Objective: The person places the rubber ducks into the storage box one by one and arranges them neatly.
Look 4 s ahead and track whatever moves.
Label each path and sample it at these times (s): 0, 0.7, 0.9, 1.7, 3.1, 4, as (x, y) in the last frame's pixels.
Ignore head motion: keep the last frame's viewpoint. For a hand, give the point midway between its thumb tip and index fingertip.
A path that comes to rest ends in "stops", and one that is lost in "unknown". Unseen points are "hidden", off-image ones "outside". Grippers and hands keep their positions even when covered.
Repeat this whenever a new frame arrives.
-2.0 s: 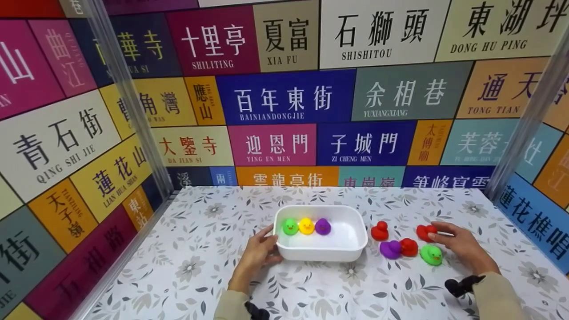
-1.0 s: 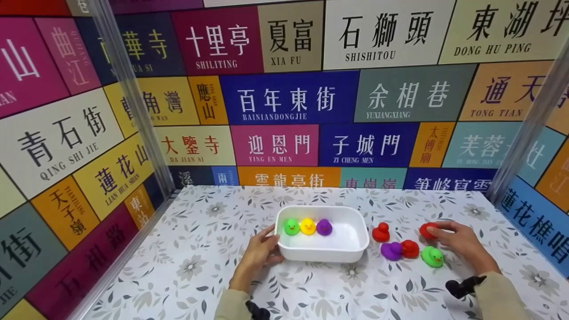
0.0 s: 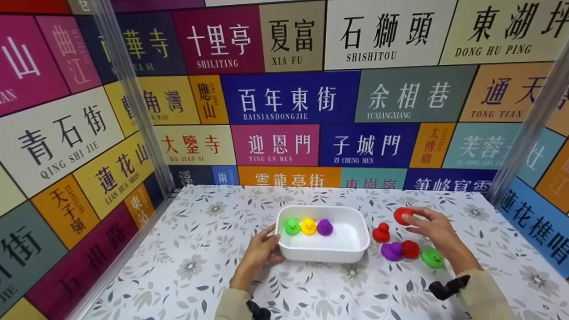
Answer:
red rubber duck: (404, 216) (369, 215) (362, 214) (349, 220) (345, 227) (343, 227)
right hand: (408, 207) (375, 205) (368, 205) (353, 211) (347, 218) (348, 218)

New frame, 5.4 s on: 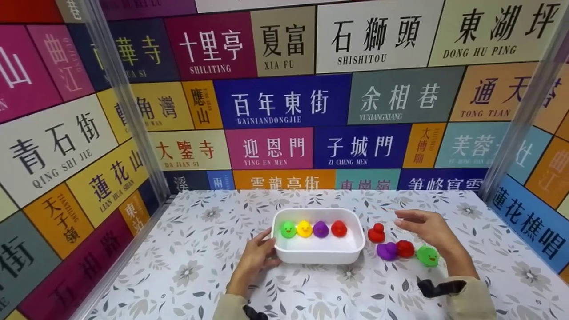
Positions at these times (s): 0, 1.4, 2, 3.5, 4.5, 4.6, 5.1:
green rubber duck: (428, 256) (428, 256) (427, 255) (414, 232) (382, 218) (378, 217) (355, 217)
right hand: (399, 211) (434, 244) (433, 249) (417, 226) (384, 211) (380, 209) (357, 211)

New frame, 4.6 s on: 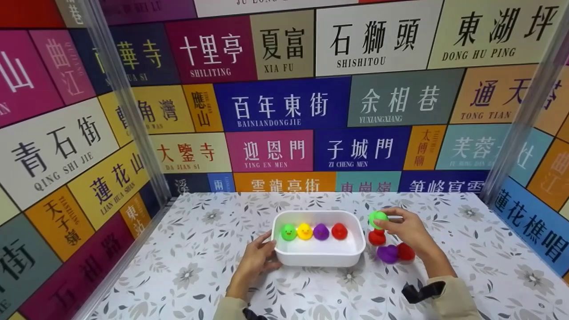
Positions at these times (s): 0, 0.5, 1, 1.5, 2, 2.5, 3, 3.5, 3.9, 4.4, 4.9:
green rubber duck: (378, 220) (354, 220) (336, 226) (320, 232) (305, 235) (296, 240) (290, 244) stops
right hand: (380, 212) (357, 214) (338, 220) (323, 226) (308, 229) (299, 234) (294, 239) (291, 239) (295, 235) (309, 220) (338, 212)

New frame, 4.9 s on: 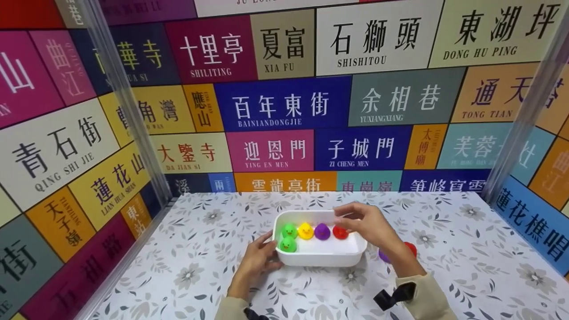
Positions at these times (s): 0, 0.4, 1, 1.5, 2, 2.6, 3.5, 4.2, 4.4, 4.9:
red rubber duck: (411, 249) (411, 249) (411, 249) (411, 249) (411, 249) (407, 250) (406, 237) (393, 226) (386, 223) (369, 222)
right hand: (340, 211) (374, 202) (408, 203) (413, 222) (407, 240) (406, 244) (407, 232) (395, 220) (389, 217) (373, 214)

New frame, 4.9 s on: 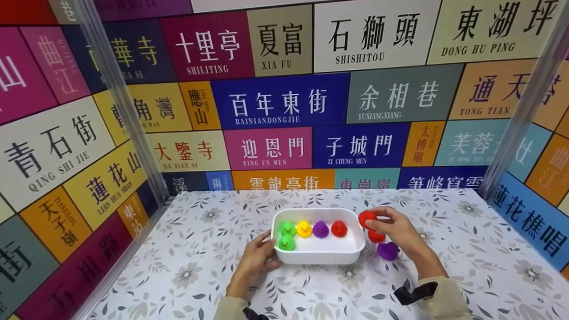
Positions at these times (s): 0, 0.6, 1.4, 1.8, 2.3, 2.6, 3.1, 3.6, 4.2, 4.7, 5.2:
red rubber duck: (368, 220) (346, 224) (319, 233) (315, 235) (307, 240) stops
right hand: (372, 211) (349, 217) (324, 226) (319, 228) (311, 235) (309, 236) (309, 237) (311, 235) (339, 222) (372, 217) (385, 219)

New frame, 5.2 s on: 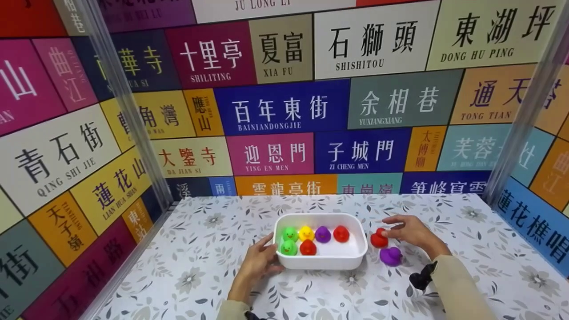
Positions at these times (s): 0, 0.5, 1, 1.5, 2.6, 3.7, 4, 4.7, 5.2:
red rubber duck: (379, 238) (379, 238) (378, 237) (379, 236) (363, 224) (333, 234) (328, 237) (322, 246) (322, 247)
right hand: (387, 224) (386, 228) (385, 227) (384, 226) (366, 218) (336, 228) (331, 232) (326, 241) (327, 243)

